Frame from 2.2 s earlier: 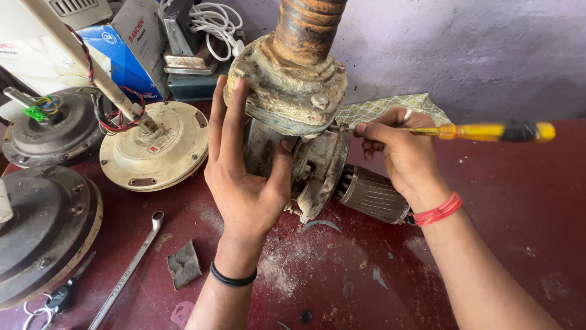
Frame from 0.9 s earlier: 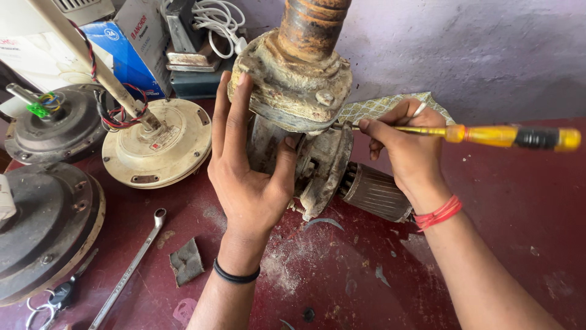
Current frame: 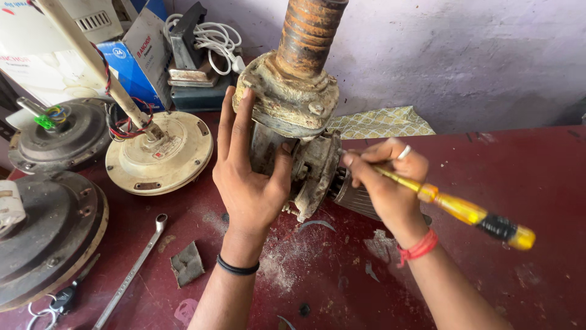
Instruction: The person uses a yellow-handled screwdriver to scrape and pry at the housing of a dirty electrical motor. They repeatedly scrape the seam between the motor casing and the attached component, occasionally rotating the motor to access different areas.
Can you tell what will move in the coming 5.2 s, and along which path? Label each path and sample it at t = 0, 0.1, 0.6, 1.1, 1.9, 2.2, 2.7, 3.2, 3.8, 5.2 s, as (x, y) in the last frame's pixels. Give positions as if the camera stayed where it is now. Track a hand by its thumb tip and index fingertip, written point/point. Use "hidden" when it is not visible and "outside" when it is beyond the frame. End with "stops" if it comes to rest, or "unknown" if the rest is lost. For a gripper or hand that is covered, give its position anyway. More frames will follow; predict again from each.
yellow-handled screwdriver: (428, 193) (434, 194) (429, 182) (443, 167) (443, 144) (429, 152) (480, 173) (456, 161) (415, 194) (413, 205)
right hand: (351, 162)/(366, 166) (350, 167)/(368, 171) (345, 167)/(349, 171) (351, 173)/(351, 173) (353, 153)/(361, 166) (348, 153)/(355, 167) (401, 130)/(402, 147) (368, 148)/(375, 145) (337, 193)/(337, 188) (330, 190)/(338, 195)

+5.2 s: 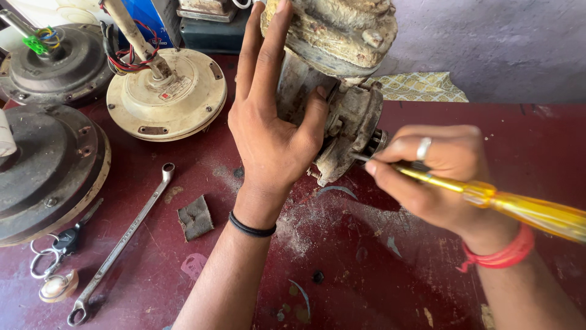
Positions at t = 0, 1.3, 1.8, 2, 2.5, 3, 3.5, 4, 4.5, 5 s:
yellow-handled screwdriver: (478, 193) (410, 266) (405, 261) (403, 262) (406, 267) (408, 264) (410, 260) (403, 261) stops
dirty pump motor with rusty pipe and exposed rotor: (319, 90) (330, 105) (320, 102) stops
left hand: (307, 101)/(280, 26) (291, 148)/(261, 113) stops
right hand: (367, 163)/(377, 171) (368, 182)/(370, 185) (360, 177)/(364, 179) (361, 174)/(363, 174) (357, 177)/(359, 177) (357, 179)/(361, 176) (353, 186)/(357, 191) (348, 190)/(350, 193) stops

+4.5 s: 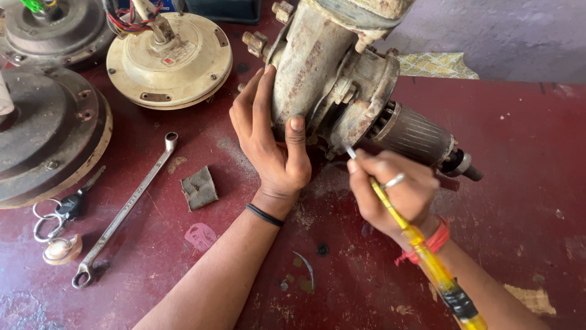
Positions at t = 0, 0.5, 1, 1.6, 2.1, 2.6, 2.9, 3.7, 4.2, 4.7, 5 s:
right hand: (359, 161)/(361, 168) (358, 163)/(360, 170) (361, 159)/(366, 161) (373, 154)/(380, 157) (365, 150)/(373, 150) (358, 164)/(364, 163) (370, 149)/(376, 160) (354, 164)/(360, 170) (361, 160)/(367, 168) (371, 154)/(378, 163) (370, 157)/(377, 159)

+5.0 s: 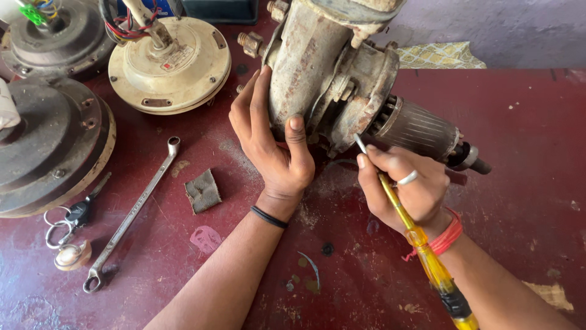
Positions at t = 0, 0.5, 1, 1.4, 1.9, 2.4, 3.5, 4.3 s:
yellow-handled screwdriver: (417, 237) (411, 237) (412, 227) (423, 237) (408, 232) (408, 228) (440, 230) (415, 221)
right hand: (369, 154)/(377, 155) (368, 150)/(375, 153) (367, 147)/(374, 147) (370, 147)/(379, 149) (348, 173)/(354, 179) (346, 172)/(353, 177) (391, 144)/(394, 154) (389, 122)/(391, 133)

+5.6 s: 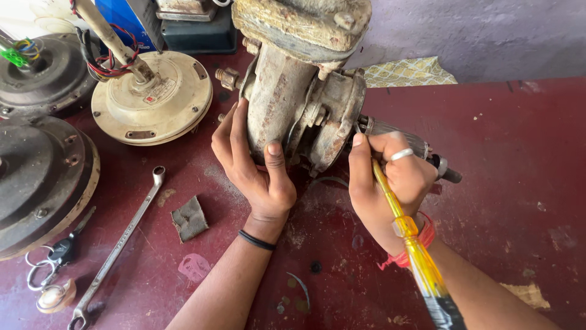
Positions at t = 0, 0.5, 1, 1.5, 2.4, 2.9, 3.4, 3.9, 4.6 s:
yellow-handled screwdriver: (405, 227) (392, 247) (389, 220) (394, 248) (402, 255) (326, 200) (311, 190) (458, 191) (453, 211)
right hand: (359, 140)/(366, 158) (350, 148)/(358, 163) (355, 136)/(362, 151) (350, 156)/(357, 171) (366, 159)/(369, 149) (317, 134)/(332, 114) (329, 127)/(335, 113) (404, 108)/(377, 96) (382, 141)/(370, 137)

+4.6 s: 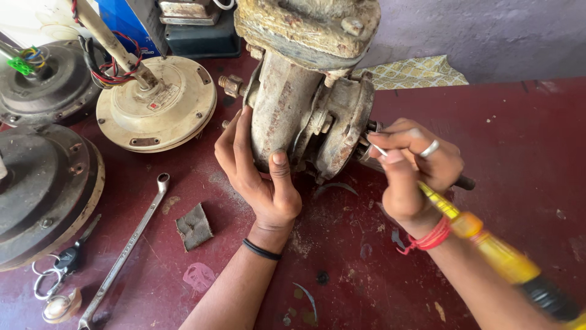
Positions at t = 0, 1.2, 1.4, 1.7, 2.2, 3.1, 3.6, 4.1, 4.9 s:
yellow-handled screwdriver: (467, 225) (423, 200) (455, 204) (428, 198) (436, 185) (449, 150) (430, 226) (423, 270) (414, 255)
right hand: (391, 150)/(378, 146) (391, 116)/(389, 133) (398, 122)/(392, 140) (393, 113)/(390, 129) (395, 101)/(392, 117) (394, 91)/(396, 108) (387, 120)/(386, 141) (391, 156)/(385, 166) (369, 180)/(367, 182)

